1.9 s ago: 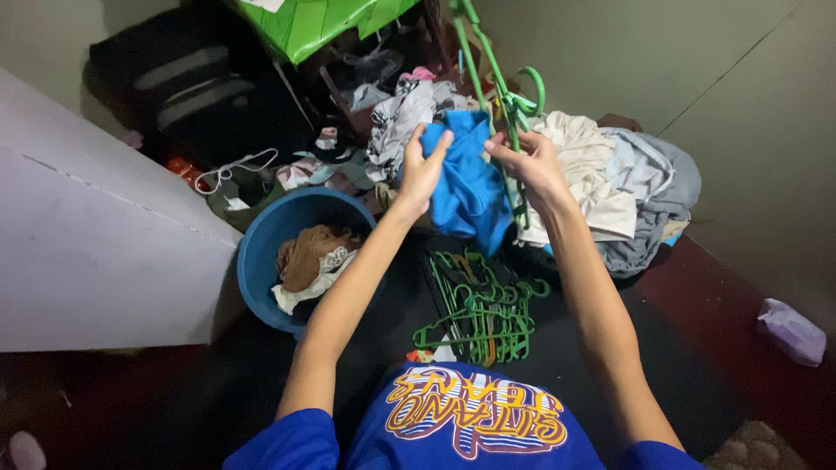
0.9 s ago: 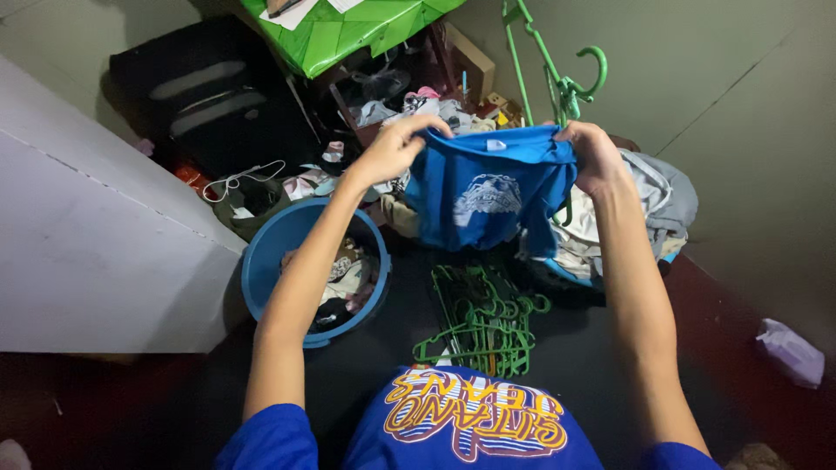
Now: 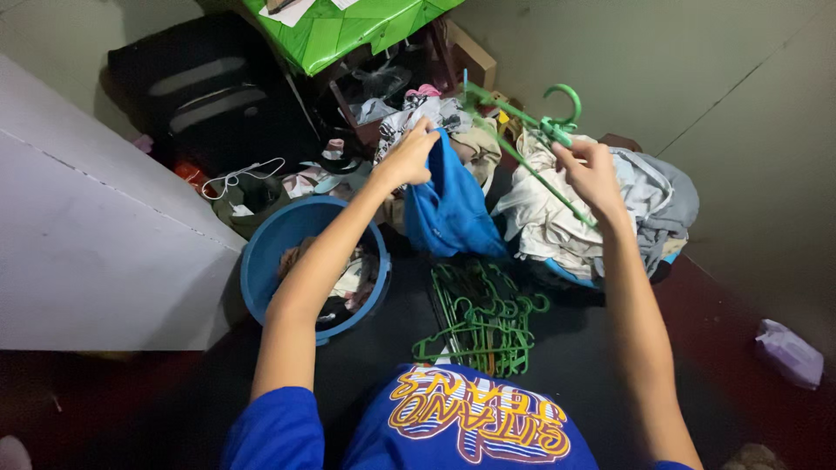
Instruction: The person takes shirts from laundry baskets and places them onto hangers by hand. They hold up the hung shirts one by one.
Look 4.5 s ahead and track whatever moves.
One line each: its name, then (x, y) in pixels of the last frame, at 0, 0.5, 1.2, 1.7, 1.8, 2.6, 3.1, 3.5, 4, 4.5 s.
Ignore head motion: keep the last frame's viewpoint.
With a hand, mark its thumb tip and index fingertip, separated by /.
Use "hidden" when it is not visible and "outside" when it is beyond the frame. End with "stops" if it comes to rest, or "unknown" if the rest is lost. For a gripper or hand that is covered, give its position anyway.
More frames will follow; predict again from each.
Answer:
blue T-shirt with white logo: (447, 209) (451, 210) (434, 197) (433, 188) (428, 186) (474, 173) (486, 164) (477, 99) (442, 109) (438, 131)
light green hanger with mint clip: (542, 146) (523, 176) (493, 144) (505, 118) (497, 101) (483, 98) (527, 82) outside outside (465, 18)
left hand: (423, 174)/(437, 139) (428, 177)/(441, 150) (441, 139)/(431, 132) (437, 126)/(428, 115) (423, 118)/(416, 107) (412, 111)/(407, 97) (385, 101)/(373, 98) (308, 93)/(309, 63) (329, 121)/(326, 110) (369, 143)/(377, 136)
right hand: (553, 148)/(556, 163) (531, 170)/(534, 166) (510, 146)/(518, 143) (460, 180)/(457, 177) (467, 200)/(470, 197) (557, 122)/(560, 100) (594, 108)/(604, 107) (647, 44)/(646, 48) (557, 28)/(563, 32) (534, 54)/(539, 57)

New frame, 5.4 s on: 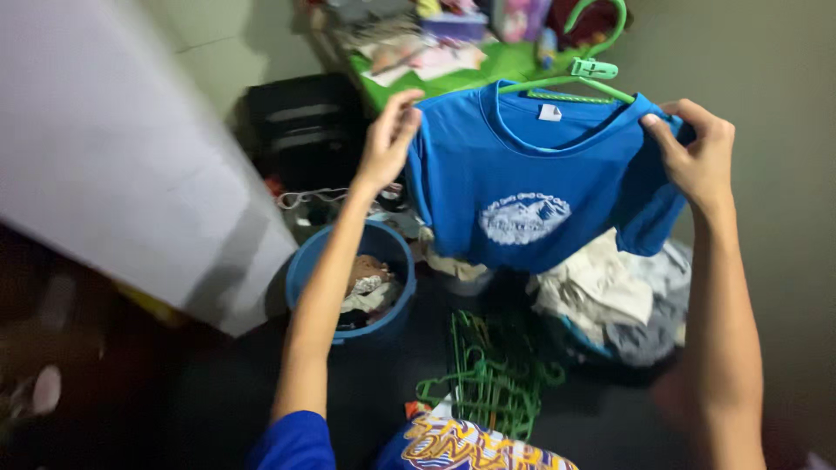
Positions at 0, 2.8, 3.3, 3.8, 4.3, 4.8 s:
blue T-shirt with white logo: (533, 183) hidden hidden (315, 187) stops
green hanger with teal clip: (477, 386) (477, 386) (477, 386) (477, 386) (477, 386) (555, 351)

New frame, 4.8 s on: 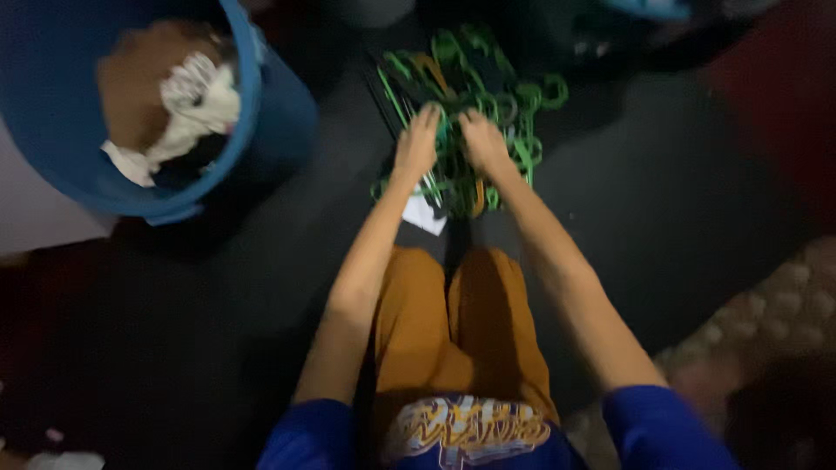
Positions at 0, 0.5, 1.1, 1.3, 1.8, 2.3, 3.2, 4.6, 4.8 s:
green hanger with teal clip: (451, 157) (448, 147) outside outside outside outside outside outside outside
white Windy Hills jersey: outside outside outside outside outside outside (266, 1) (308, 19) (298, 14)
left hand: (423, 144)/(435, 107) (426, 122)/(433, 88) (384, 17)/outside outside outside unknown
right hand: (472, 142)/(462, 117) (472, 133)/(469, 124) (528, 35)/(520, 15) outside outside unknown

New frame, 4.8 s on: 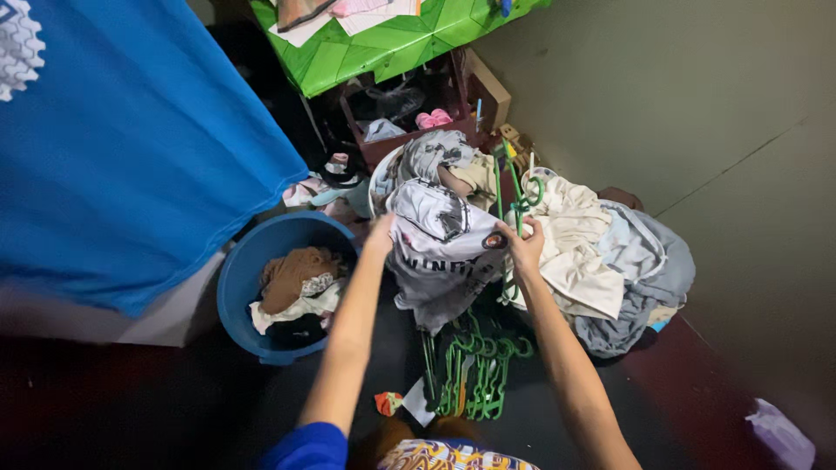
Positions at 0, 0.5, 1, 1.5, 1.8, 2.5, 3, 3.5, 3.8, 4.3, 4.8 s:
green hanger with teal clip: (512, 209) (522, 204) (528, 233) (475, 225) (473, 221) (491, 216) (445, 198) (449, 205) (464, 184) (456, 181) (340, 139)
white Windy Hills jersey: (441, 251) (420, 265) (423, 272) (406, 290) (397, 295) (412, 283) (437, 281) (460, 274) (456, 284) (444, 281) (374, 295)
left hand: (395, 203)/(400, 208) (375, 197)/(378, 174) (420, 218)/(421, 178) (408, 219)/(386, 200) (398, 218)/(377, 196) (406, 224)/(387, 213) (370, 231)/(351, 230) (372, 230)/(363, 226) (389, 216)/(370, 215) (389, 204)/(378, 195) (255, 179)/(229, 180)
right hand: (501, 224)/(518, 220) (534, 217)/(540, 211) (555, 234)/(556, 223) (499, 226)/(497, 216) (496, 225)/(494, 216) (436, 237)/(436, 232) (536, 195)/(531, 196) (561, 185)/(556, 180) (525, 208)/(538, 170) (518, 192)/(522, 188) (430, 133)/(437, 126)

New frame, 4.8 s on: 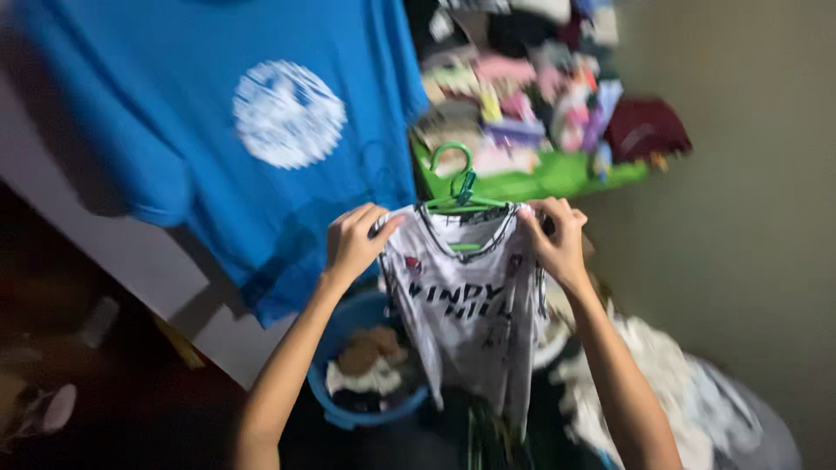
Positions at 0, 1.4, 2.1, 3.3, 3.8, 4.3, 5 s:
green hanger with teal clip: (460, 205) outside hidden hidden hidden hidden hidden
white Windy Hills jersey: (464, 307) (289, 111) (286, 193) stops
black plastic hanger: hidden hidden (513, 413) (516, 457) (567, 370) (595, 260) (602, 255)
left hand: (402, 218)/(385, 216) outside (516, 249)/(522, 223) (508, 428)/(524, 412) (551, 376)/(546, 365) (563, 254)/(555, 253) (513, 286)/(508, 271)
right hand: (520, 213)/(526, 210) outside (578, 235)/(582, 226) (537, 430)/(540, 427) (590, 357)/(586, 353) (595, 274)/(599, 276) (602, 271)/(608, 276)

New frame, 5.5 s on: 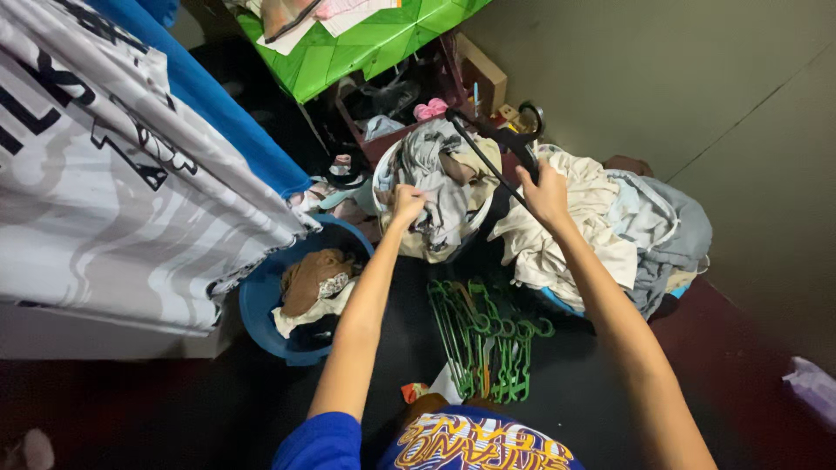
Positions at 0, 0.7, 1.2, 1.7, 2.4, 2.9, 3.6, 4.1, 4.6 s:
black plastic hanger: (509, 150) (480, 133) (478, 147) (479, 124) (471, 155) (542, 140) (514, 151) (489, 125) (442, 117)
gray patterned garment: (435, 183) (417, 170) (433, 193) (438, 197) (449, 222) (428, 197) (442, 194) (437, 206) (424, 198)
left hand: (426, 191)/(421, 187) (378, 158)/(373, 150) (437, 221)/(441, 214) (415, 192)/(422, 186) (421, 165)/(436, 164) (414, 165)/(429, 163) (411, 177)/(426, 175) (392, 195)/(392, 194) (405, 165)/(397, 150)
right hand: (518, 168)/(532, 173) (475, 164)/(488, 163) (451, 176)/(452, 172) (464, 161)/(459, 149) (472, 191)/(466, 186) (525, 142)/(519, 145) (502, 162)/(492, 159) (475, 143)/(473, 130) (439, 149)/(430, 127)

